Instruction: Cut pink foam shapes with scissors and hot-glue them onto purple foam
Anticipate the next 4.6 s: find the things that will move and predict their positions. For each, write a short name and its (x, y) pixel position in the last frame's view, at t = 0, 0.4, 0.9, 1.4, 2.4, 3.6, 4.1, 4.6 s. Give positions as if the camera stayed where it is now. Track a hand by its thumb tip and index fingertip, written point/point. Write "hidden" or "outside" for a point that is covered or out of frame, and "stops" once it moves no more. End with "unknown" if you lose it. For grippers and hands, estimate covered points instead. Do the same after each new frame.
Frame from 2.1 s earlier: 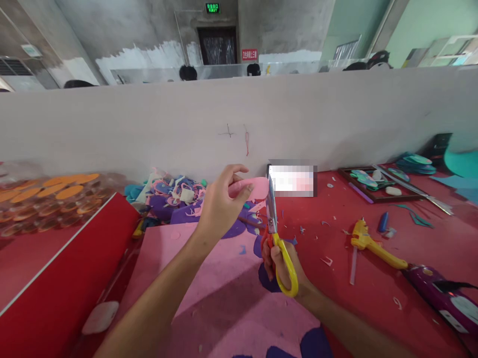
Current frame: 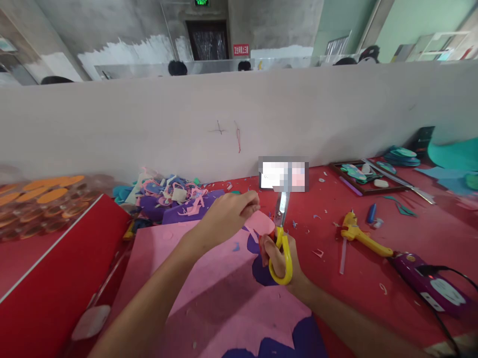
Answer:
scissors with yellow and red handles: (280, 231) (274, 232) (255, 234) (254, 237) (255, 235) (255, 234) (259, 232) (259, 234)
small pink foam cutout: (259, 224) (248, 212) (243, 253) (240, 252) (246, 253) (246, 255) (243, 254) (229, 237)
left hand: (252, 205)/(253, 212) (241, 195)/(239, 202) (236, 238)/(235, 247) (227, 233)/(227, 245) (246, 246)/(252, 239) (247, 253)/(250, 250) (246, 246)/(244, 231) (233, 231)/(228, 237)
right hand: (259, 234)/(267, 251) (256, 235)/(267, 250) (243, 246)/(253, 249) (250, 251)/(253, 252) (252, 250)/(250, 247) (247, 248)/(251, 248) (251, 247)/(256, 248) (246, 243)/(252, 248)

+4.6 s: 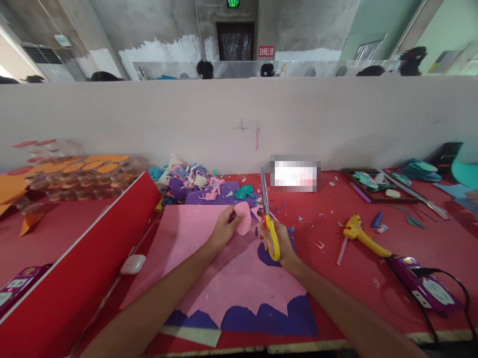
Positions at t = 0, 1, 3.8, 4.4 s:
small pink foam cutout: (242, 218) (244, 170) (237, 167) (242, 171)
left hand: (246, 213)/(240, 218) (248, 176)/(244, 175) (246, 175)/(240, 184) (249, 179)/(242, 190)
right hand: (256, 223)/(261, 230) (265, 227)/(257, 232) (257, 233)/(261, 241) (259, 232)/(263, 241)

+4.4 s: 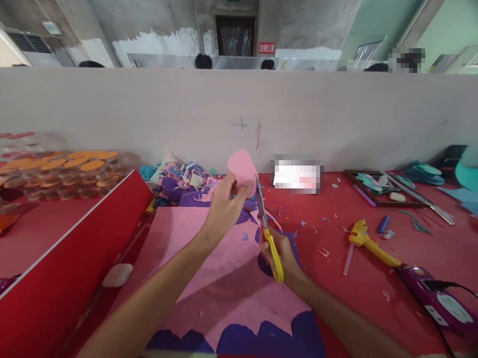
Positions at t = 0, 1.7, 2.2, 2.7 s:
small pink foam cutout: (243, 172) (244, 176) (251, 183) (245, 184)

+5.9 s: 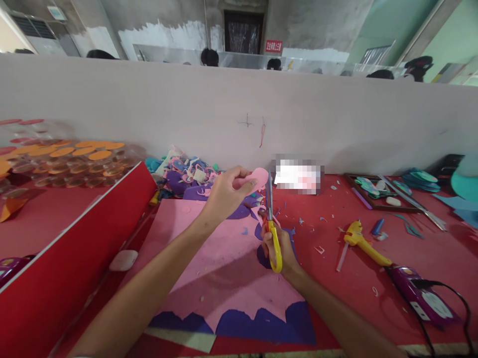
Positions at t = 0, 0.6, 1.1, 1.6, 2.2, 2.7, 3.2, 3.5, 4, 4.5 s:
small pink foam cutout: (254, 180) (245, 175) (241, 171) (241, 166) (252, 180) (251, 180) (251, 171) (251, 169) (254, 164) (255, 164)
left hand: (254, 180)/(249, 185) (245, 174)/(242, 166) (242, 171)/(237, 160) (251, 169)/(241, 165) (262, 187)/(261, 189) (262, 188)/(261, 191) (260, 182)/(257, 187) (258, 180)/(255, 187) (254, 175)/(253, 184) (252, 174)/(252, 184)

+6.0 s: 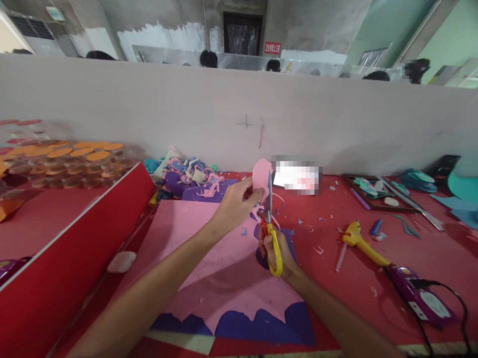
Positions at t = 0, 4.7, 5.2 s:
small pink foam cutout: (261, 179) (263, 193) (263, 193)

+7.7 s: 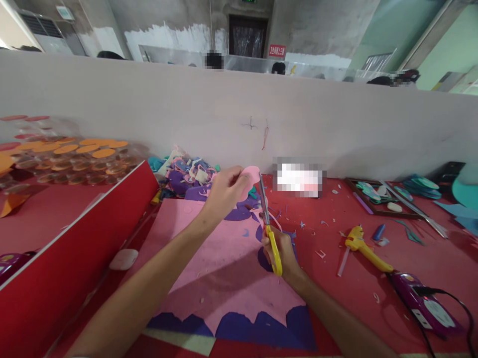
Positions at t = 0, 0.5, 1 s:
left hand: (249, 175)/(237, 187) (245, 173)/(241, 185) (248, 175)/(248, 183)

